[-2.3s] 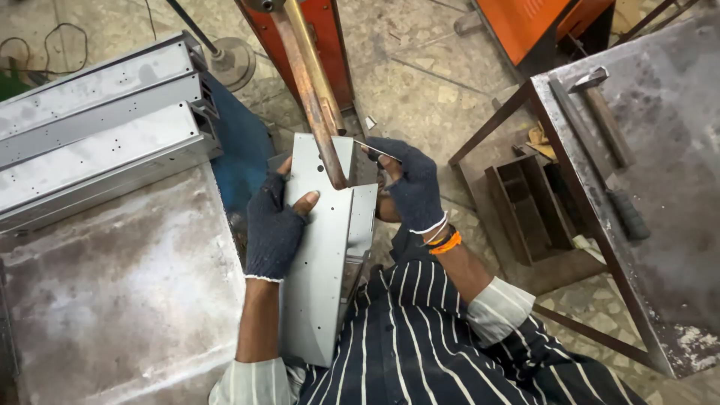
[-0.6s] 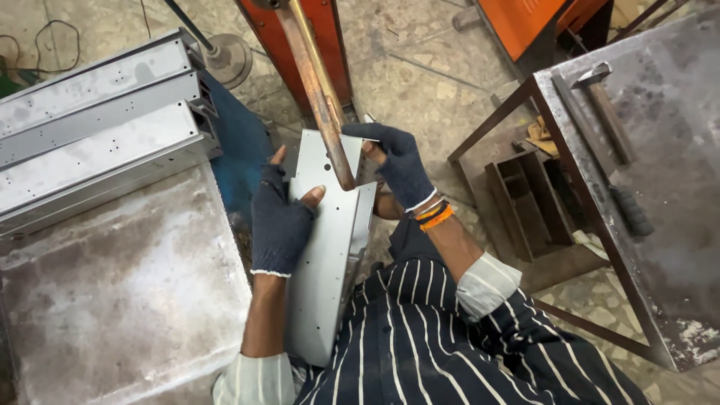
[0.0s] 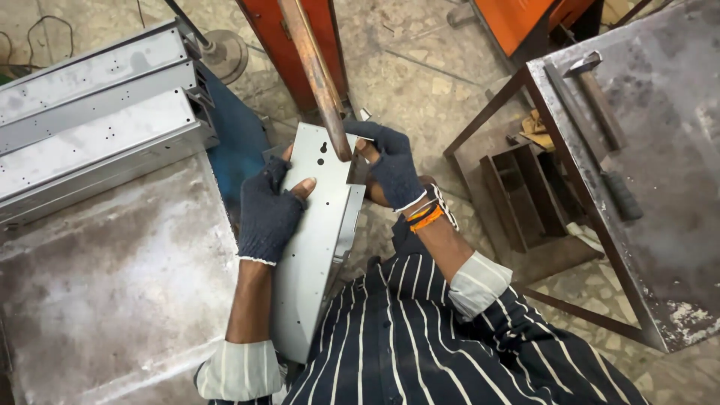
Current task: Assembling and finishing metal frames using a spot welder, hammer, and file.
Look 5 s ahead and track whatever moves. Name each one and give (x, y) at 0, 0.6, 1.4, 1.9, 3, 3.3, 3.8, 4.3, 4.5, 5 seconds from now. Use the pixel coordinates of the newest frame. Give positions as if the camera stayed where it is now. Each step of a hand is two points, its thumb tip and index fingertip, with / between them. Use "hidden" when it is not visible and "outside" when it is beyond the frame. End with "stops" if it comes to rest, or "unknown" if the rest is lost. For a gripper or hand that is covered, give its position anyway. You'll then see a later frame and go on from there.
grey sheet-metal frame: (315, 239) (318, 245) (320, 241) (317, 242) (315, 223) (276, 218) (273, 216) (284, 222) (292, 233) (365, 278)
left hand: (311, 183)/(296, 146) (315, 191)/(298, 154) (318, 187)/(302, 150) (317, 187)/(302, 152) (319, 162)/(295, 125) (298, 150)/(275, 125) (301, 151)/(279, 130) (290, 149)/(280, 145) (290, 153)/(289, 159) (379, 216)/(365, 187)
right hand: (356, 142)/(347, 129) (361, 159)/(355, 137) (339, 176)/(359, 135) (355, 171)/(358, 141) (366, 166)/(367, 122) (333, 199)/(356, 147) (343, 202)/(356, 151) (357, 184)/(360, 146) (375, 175)/(369, 156) (407, 196)/(413, 193)

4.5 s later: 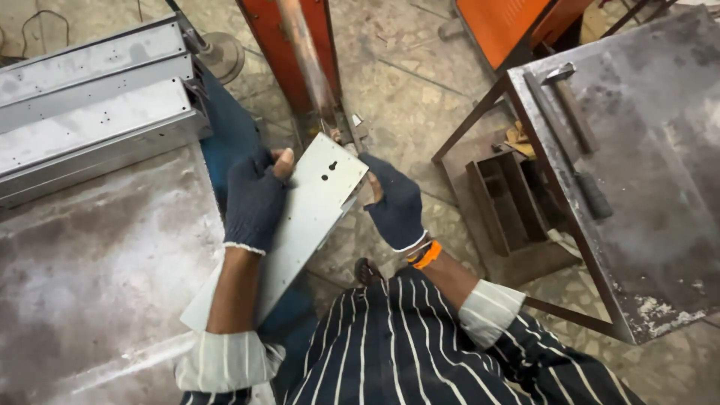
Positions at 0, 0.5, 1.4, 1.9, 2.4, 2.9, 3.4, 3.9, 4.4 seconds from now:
grey sheet-metal frame: (290, 231) (350, 277) (414, 222) (410, 223) (399, 236) (394, 241) (394, 255) (411, 263) (377, 231)
wooden-handled hammer: (574, 108) (574, 108) (572, 98) (558, 136) (534, 178) (508, 202) (582, 106) (583, 121) (583, 121)
small flat metal strip: hidden hidden (387, 148) (384, 153) (367, 171) (361, 174) (373, 186) (398, 188) (282, 196)
left hand: (290, 154)/(288, 161) (373, 216)/(359, 190) (397, 147)/(393, 166) (392, 151)/(388, 168) (373, 170)/(375, 187) (368, 174)/(367, 188) (382, 188)/(380, 206) (407, 189)/(401, 207) (294, 196)/(301, 211)
right hand: (370, 175)/(365, 157) (401, 196)/(405, 194) (564, 127)/(573, 121) (530, 153)/(535, 132) (508, 192)/(509, 159) (493, 218)/(489, 189) (558, 124)/(570, 101) (483, 209)/(467, 179) (426, 189)/(438, 169)

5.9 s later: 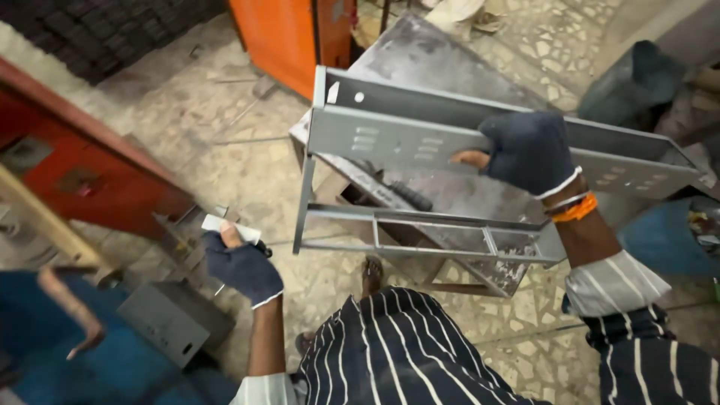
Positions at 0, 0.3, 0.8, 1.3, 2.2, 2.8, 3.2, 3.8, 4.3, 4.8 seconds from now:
grey sheet-metal frame: (472, 174) (511, 117) (513, 81) (525, 86) (478, 68) stops
flat file with dark handle: (394, 188) (394, 188) (394, 188) (394, 188) (349, 133) (269, 202) (48, 394) outside (19, 384) outside
small flat metal strip: (231, 230) (270, 202) (301, 179) (326, 159) (270, 213) hidden hidden hidden hidden hidden
left hand: (221, 224)/(235, 233) (263, 193)/(268, 196) (337, 160)/(330, 175) (340, 158)/(343, 166) (275, 206)/(286, 207) (124, 336)/(133, 323) outside/(43, 364) outside/(18, 389) outside/(26, 402) (2, 401)/(28, 383)
right hand: (454, 164)/(500, 151) (491, 68)/(532, 62) (482, 18)/outside (479, 28)/outside (364, 156)/(373, 146) (322, 193)/(323, 172) (162, 323)/(134, 303) (174, 279)/(156, 264) (165, 284)/(146, 261) (179, 269)/(171, 242)

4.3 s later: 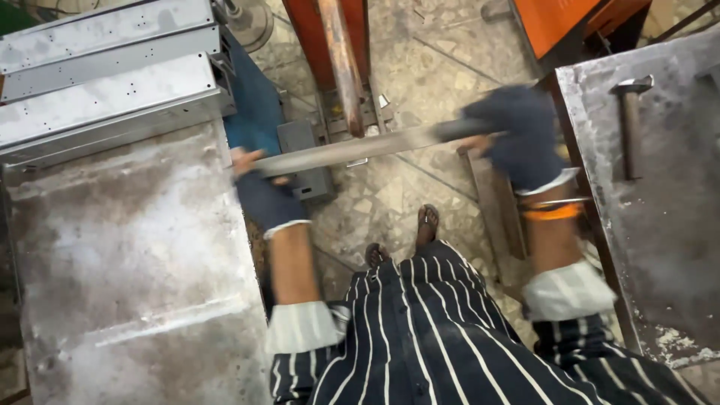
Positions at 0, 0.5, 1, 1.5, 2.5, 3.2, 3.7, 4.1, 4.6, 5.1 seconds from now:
flat file with dark handle: (377, 146) (400, 139) (406, 123) (389, 120) (352, 122) (372, 156) (519, 180) (622, 145) (617, 135) (622, 136)
left hand: (232, 160)/(250, 157) (274, 146)/(283, 145) (251, 132)/(274, 134) (233, 138)/(255, 144) (193, 135)/(221, 136) (250, 154)/(271, 153) (451, 161)/(453, 157) (506, 159)/(502, 164) (515, 150)/(510, 154) (500, 158)/(496, 161)
right hand: (456, 145)/(464, 114) (485, 141)/(493, 113) (522, 122)/(534, 87) (493, 113)/(509, 84) (446, 124)/(461, 88) (459, 165)/(465, 134) (537, 223)/(552, 213) (614, 176)/(626, 186) (614, 167)/(627, 172) (615, 169)/(629, 170)

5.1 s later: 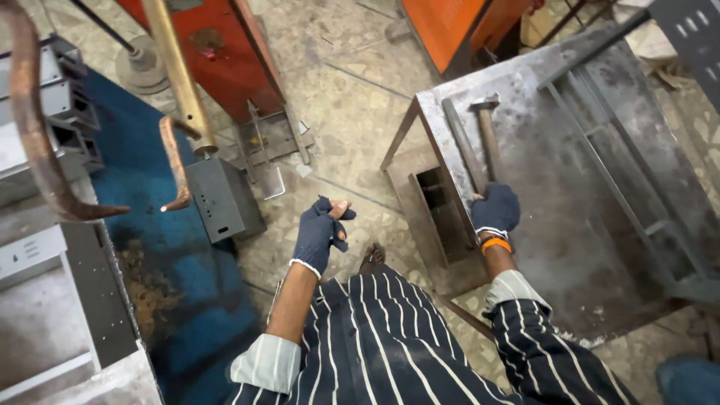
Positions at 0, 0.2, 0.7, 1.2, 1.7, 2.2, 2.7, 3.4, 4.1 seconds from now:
grey sheet-metal frame: (51, 309) (51, 309) (51, 309) (5, 329) (35, 324) (137, 298) (231, 277) (370, 246) (304, 236)
flat file with dark handle: (474, 166) (475, 174) (465, 192) stops
small flat metal strip: hidden hidden hidden hidden hidden hidden hidden (307, 291) (185, 313)
left hand: (344, 205)/(345, 207) (328, 214)/(330, 216) (139, 277)/(138, 270) (109, 298)/(107, 296) (132, 298)/(128, 292) (225, 284)/(219, 276) (297, 295)/(293, 278) (319, 295)/(324, 274) (190, 318)/(196, 310)
right hand: (475, 197)/(486, 197) (464, 191)/(476, 182) (311, 253)/(303, 234) (296, 281)/(291, 263) (255, 288)/(248, 272) (235, 238)/(225, 246) (358, 215)/(344, 219) (337, 249)/(331, 235) (242, 241)/(247, 231)

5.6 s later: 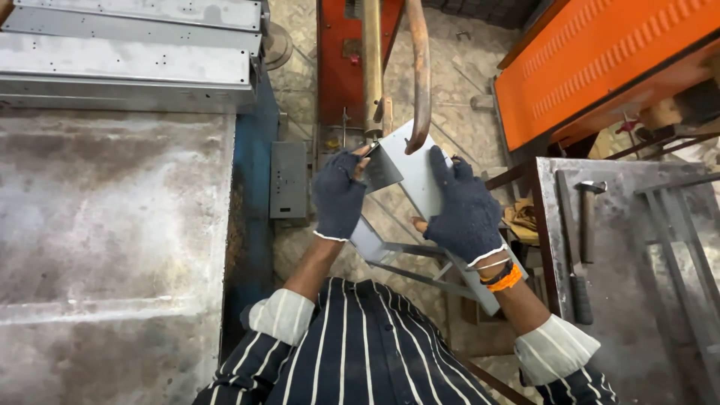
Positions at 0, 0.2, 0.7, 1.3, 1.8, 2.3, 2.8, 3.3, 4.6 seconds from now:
left hand: (360, 166)/(366, 147) (366, 160)/(368, 140) (378, 145)/(369, 123) (381, 179)/(372, 125) (391, 171)/(379, 137) (397, 168)/(386, 135) (400, 159)/(379, 133) (386, 155)/(374, 136) (387, 164)/(381, 142)
right hand: (417, 226)/(436, 147) (418, 226)/(433, 147) (420, 229)/(432, 152) (420, 228)/(432, 147) (410, 225)/(433, 149) (402, 214)/(432, 143) (409, 213)/(430, 143) (412, 215)/(427, 142) (414, 219)/(430, 150)

